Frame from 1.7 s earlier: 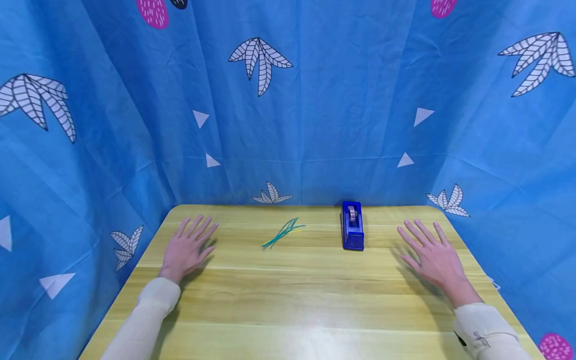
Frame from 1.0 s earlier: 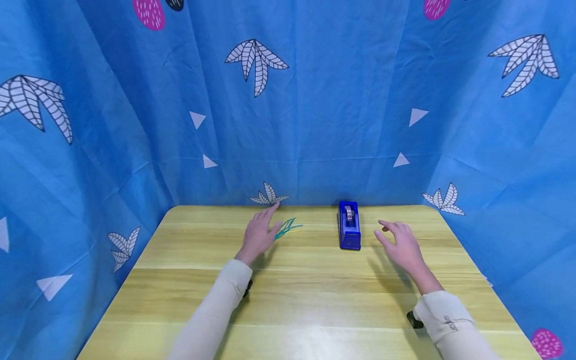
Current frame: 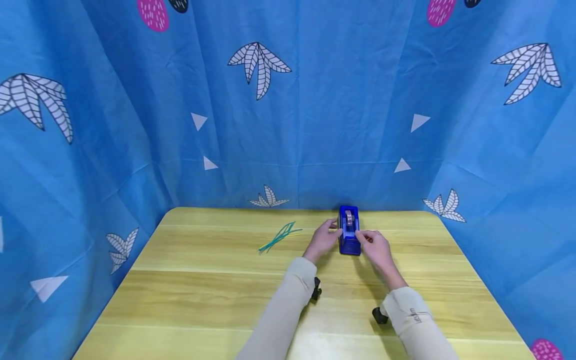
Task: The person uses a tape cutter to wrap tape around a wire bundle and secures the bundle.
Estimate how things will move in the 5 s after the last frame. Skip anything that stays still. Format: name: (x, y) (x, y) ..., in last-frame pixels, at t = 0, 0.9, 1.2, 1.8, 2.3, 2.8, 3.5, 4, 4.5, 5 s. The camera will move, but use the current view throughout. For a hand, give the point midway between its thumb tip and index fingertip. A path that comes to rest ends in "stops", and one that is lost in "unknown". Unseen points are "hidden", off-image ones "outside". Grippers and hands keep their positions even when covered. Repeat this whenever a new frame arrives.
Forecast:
clear tape strip: (350, 226) (350, 226) (350, 226) (350, 226) (350, 226) (350, 227) (350, 226) (352, 229) (352, 234) (352, 239)
right hand: (358, 231) (356, 234) (355, 234) (355, 234) (354, 233) (354, 231) (354, 229) (354, 238) (355, 246) (355, 254)

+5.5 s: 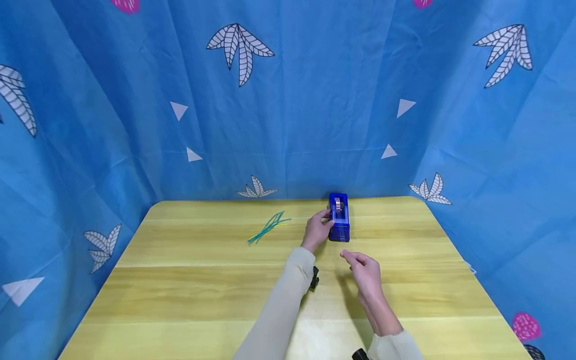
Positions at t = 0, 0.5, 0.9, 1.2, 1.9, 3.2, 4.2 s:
clear tape strip: (341, 231) (341, 236) (342, 242) (342, 247) (342, 254) (339, 266) (339, 265)
left hand: (333, 214) (334, 214) (334, 214) (333, 214) (334, 214) (335, 213) (319, 212)
right hand: (343, 252) (342, 262) (343, 274) (343, 283) (342, 296) (338, 315) (339, 314)

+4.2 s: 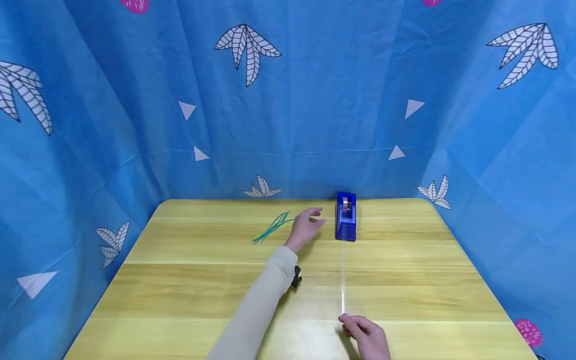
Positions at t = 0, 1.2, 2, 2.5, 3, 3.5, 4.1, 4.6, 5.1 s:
green and yellow wire bundle: (274, 227) (275, 226) (279, 230) (280, 233) (278, 235) (276, 234) (277, 236) (279, 240) (280, 242)
left hand: (324, 213) (269, 231) (272, 235) (272, 235) (271, 235) (269, 235) (270, 238) (272, 246) (271, 247)

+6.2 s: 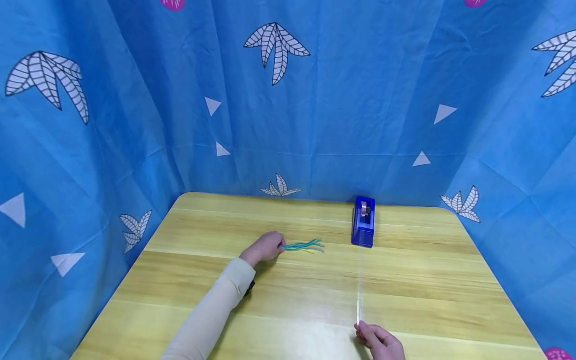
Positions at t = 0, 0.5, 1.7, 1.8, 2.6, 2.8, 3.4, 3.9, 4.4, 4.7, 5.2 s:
green and yellow wire bundle: (298, 246) (294, 242) (299, 244) (298, 246) (299, 246) (300, 247) (308, 248) (320, 261) (344, 280) (356, 293) (363, 301)
left hand: (287, 248) (284, 244) (290, 247) (291, 248) (290, 247) (291, 247) (298, 249) (310, 261) (331, 279) (342, 290) (346, 298)

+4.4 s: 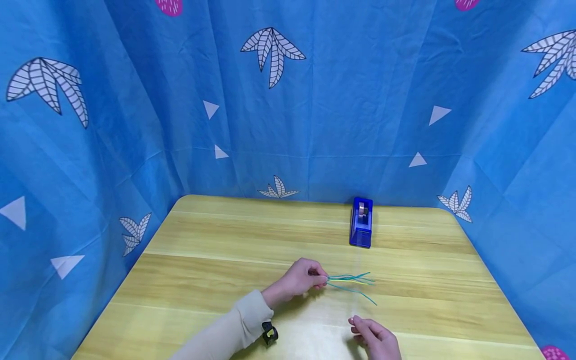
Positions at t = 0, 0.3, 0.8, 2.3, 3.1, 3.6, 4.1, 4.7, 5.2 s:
green and yellow wire bundle: (341, 280) (353, 292) (360, 300) (362, 314) stops
left hand: (329, 279) (339, 290) (344, 297) (346, 309) stops

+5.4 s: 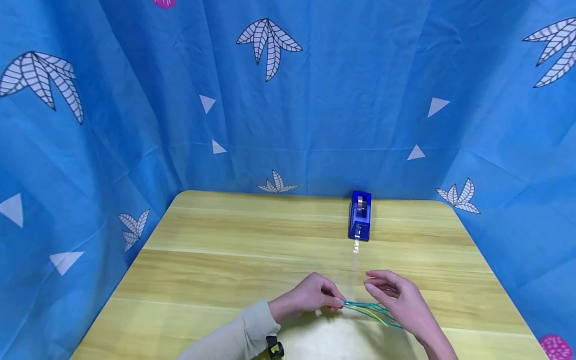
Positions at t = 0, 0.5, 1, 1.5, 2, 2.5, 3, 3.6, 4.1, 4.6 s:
green and yellow wire bundle: (360, 307) (359, 309) (357, 309) (354, 302) stops
right hand: (368, 278) (353, 304) (352, 304) (352, 299) (356, 302) (356, 302) (354, 300) (353, 295) (360, 298) (358, 296)

